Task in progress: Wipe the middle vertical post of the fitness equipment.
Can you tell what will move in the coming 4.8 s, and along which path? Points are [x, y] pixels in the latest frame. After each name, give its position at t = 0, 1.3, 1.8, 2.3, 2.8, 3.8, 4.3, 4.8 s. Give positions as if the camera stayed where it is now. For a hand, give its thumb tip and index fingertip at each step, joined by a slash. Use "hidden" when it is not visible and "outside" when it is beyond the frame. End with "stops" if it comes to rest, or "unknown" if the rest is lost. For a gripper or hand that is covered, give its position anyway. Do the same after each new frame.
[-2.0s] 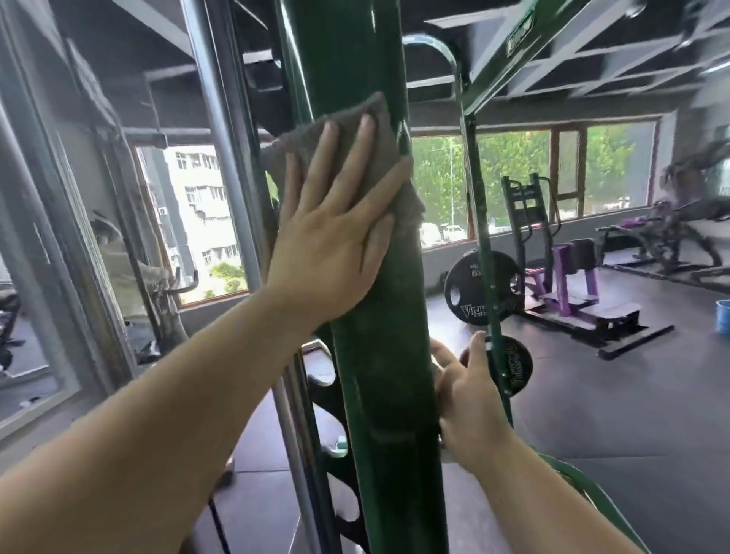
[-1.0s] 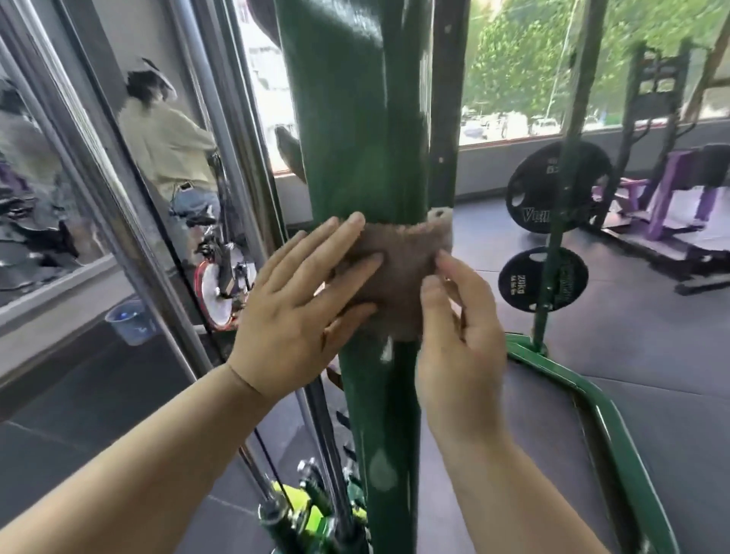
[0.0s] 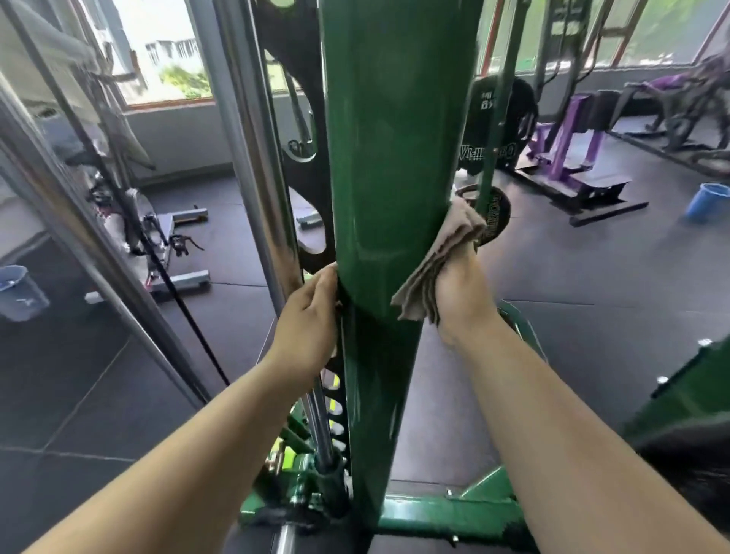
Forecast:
gray-brown cleaning cloth: [437, 260] [403, 340] [401, 327] [397, 304] [381, 309] [384, 341] [357, 339] [352, 369]
left hand: [336, 261]/[367, 258] [331, 322]/[348, 304] [372, 362]/[367, 356] [388, 311]/[366, 284] [403, 331]/[387, 293] [398, 351]/[368, 322] [372, 352]/[356, 322] [355, 383]/[363, 335]
right hand: [444, 234]/[419, 237] [412, 329]/[422, 291] [386, 336]/[423, 305] [426, 320]/[430, 308] [426, 327]/[387, 336] [416, 361]/[377, 354] [414, 371]/[407, 327] [412, 382]/[405, 330]

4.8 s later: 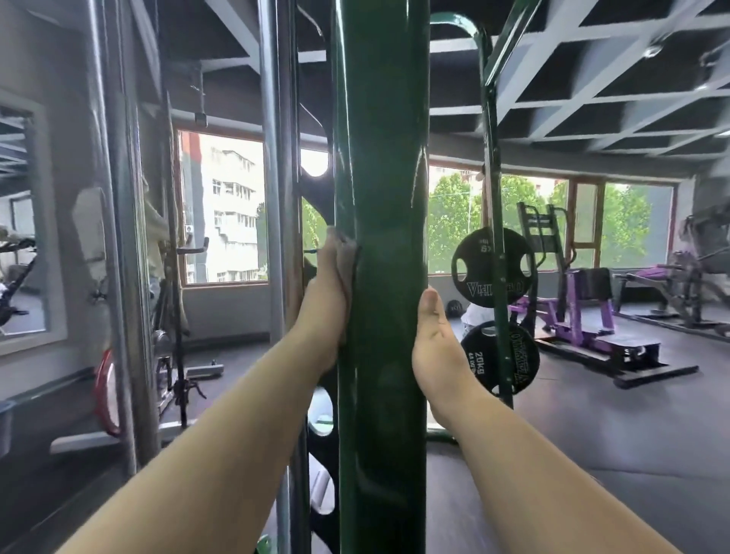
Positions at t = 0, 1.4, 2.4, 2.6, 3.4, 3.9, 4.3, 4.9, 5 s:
gray-brown cleaning cloth: [346, 268] [384, 361] [420, 316] [425, 419] [437, 364] [423, 374] [419, 323] [381, 315] [372, 363]
left hand: [345, 225]/[362, 252] [360, 354]/[359, 328] [311, 344]/[262, 286] [308, 343]/[259, 294] [360, 383]/[343, 324] [361, 383]/[333, 334] [361, 384]/[334, 337] [284, 384]/[293, 402] [282, 387]/[290, 401]
right hand: [426, 290]/[416, 282] [397, 368]/[411, 335] [424, 262]/[400, 274] [436, 359]/[389, 378] [431, 312]/[382, 323] [423, 317]/[385, 350] [396, 337]/[395, 306] [324, 375]/[325, 309] [320, 425]/[320, 362]

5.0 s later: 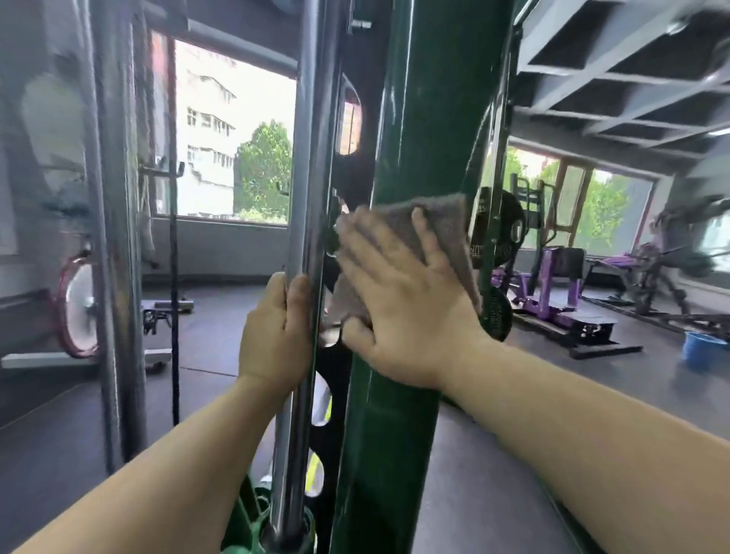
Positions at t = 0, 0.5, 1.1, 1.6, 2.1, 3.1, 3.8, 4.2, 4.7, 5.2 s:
gray-brown cleaning cloth: [405, 260] [393, 265] [405, 276] [378, 289] [382, 325] [394, 352] [413, 444] [431, 484] [409, 460] [423, 447]
left hand: [300, 273]/[300, 301] [403, 312]/[379, 277] [404, 211]/[408, 255] [360, 197]/[422, 246] [356, 246]/[403, 283] [411, 356]/[389, 296] [442, 472]/[446, 407] [454, 467]/[452, 421] [401, 453]/[394, 391] [395, 451]/[364, 403]
right hand: [343, 319]/[341, 258] [401, 291]/[389, 236] [418, 272]/[480, 203] [466, 275]/[458, 259] [466, 275]/[458, 266] [433, 437]/[395, 431] [463, 501]/[401, 485] [483, 478]/[472, 487] [435, 456]/[409, 461] [435, 425]/[390, 424]

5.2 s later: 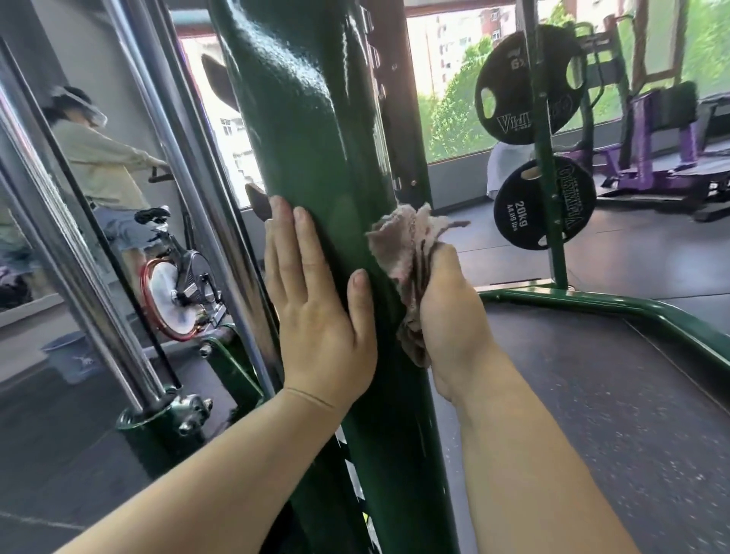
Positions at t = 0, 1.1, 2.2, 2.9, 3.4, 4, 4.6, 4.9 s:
gray-brown cleaning cloth: [408, 268] [438, 383] [446, 515] [348, 311] [395, 489] [337, 310] [322, 320] [351, 354]
left hand: [350, 264]/[290, 210] [349, 357]/[328, 316] [342, 389]/[331, 339] [300, 429]/[318, 386] [305, 446]/[315, 390] [280, 440]/[270, 360] [279, 345]/[280, 313] [290, 304]/[318, 306]
right hand: [412, 232]/[362, 254] [409, 331]/[379, 343] [443, 443]/[427, 453] [356, 337]/[329, 316] [422, 497]/[386, 461] [358, 341]/[325, 287] [333, 346]/[319, 322] [369, 330]/[361, 279]

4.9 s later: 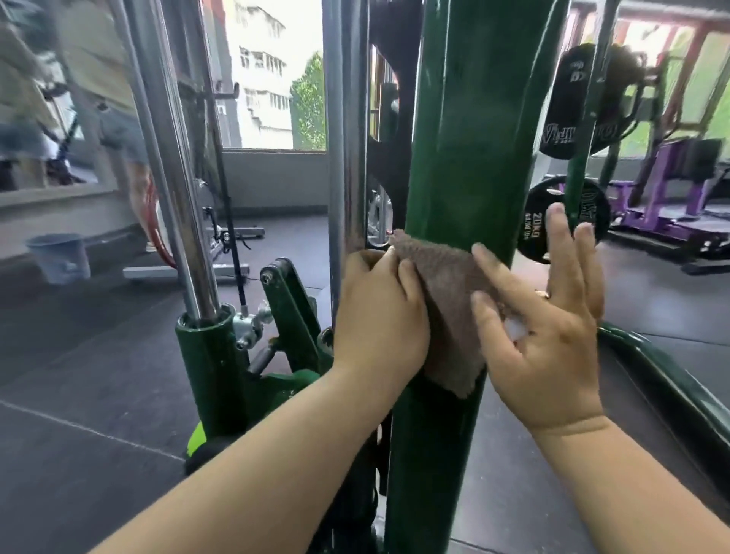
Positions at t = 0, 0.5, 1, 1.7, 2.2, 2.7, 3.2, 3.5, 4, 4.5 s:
gray-brown cleaning cloth: [443, 308] [425, 297] [409, 307] [412, 314] [414, 342] [411, 465] [388, 506] [419, 491] [438, 471] [456, 498]
left hand: [400, 251]/[414, 259] [401, 257]/[409, 191] [404, 246]/[440, 263] [390, 278]/[411, 273] [389, 332]/[395, 309] [402, 456]/[387, 413] [381, 530]/[379, 467] [412, 474]/[409, 471] [439, 481]/[439, 468] [465, 522]/[482, 488]
right hand: [478, 290]/[483, 244] [449, 313]/[483, 285] [467, 314]/[472, 284] [486, 331]/[463, 308] [487, 366]/[440, 349] [478, 404]/[436, 426] [449, 435]/[430, 456] [472, 440]/[445, 469] [470, 470]/[450, 500] [448, 536]/[442, 531]

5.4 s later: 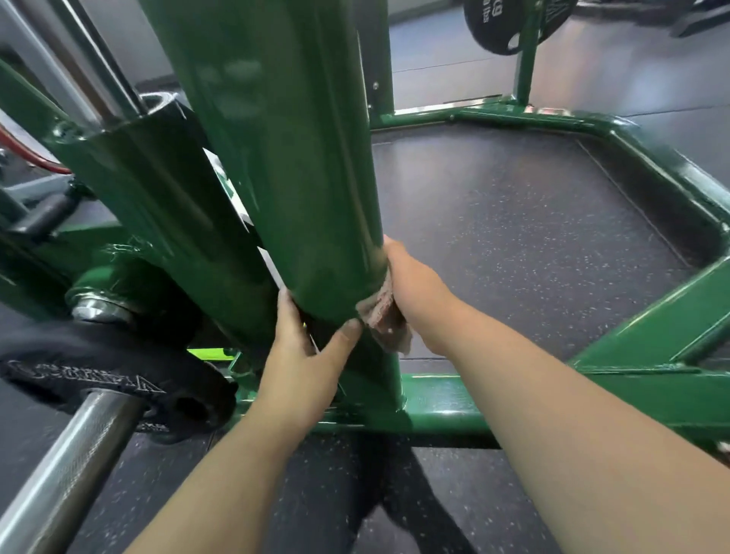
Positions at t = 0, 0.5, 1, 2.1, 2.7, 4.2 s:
gray-brown cleaning cloth: [384, 314] [393, 319] [396, 305] [396, 365] [395, 402] [359, 400]
left hand: [352, 318]/[319, 274] [310, 275]/[302, 257] [306, 295]/[304, 275] [323, 315]/[309, 310] [324, 317]/[306, 318] [368, 400]/[357, 415]
right hand: [375, 239]/[349, 277] [374, 259]/[362, 298] [344, 232]/[330, 264] [384, 315]/[378, 343] [394, 357]/[379, 374] [390, 408]/[398, 404]

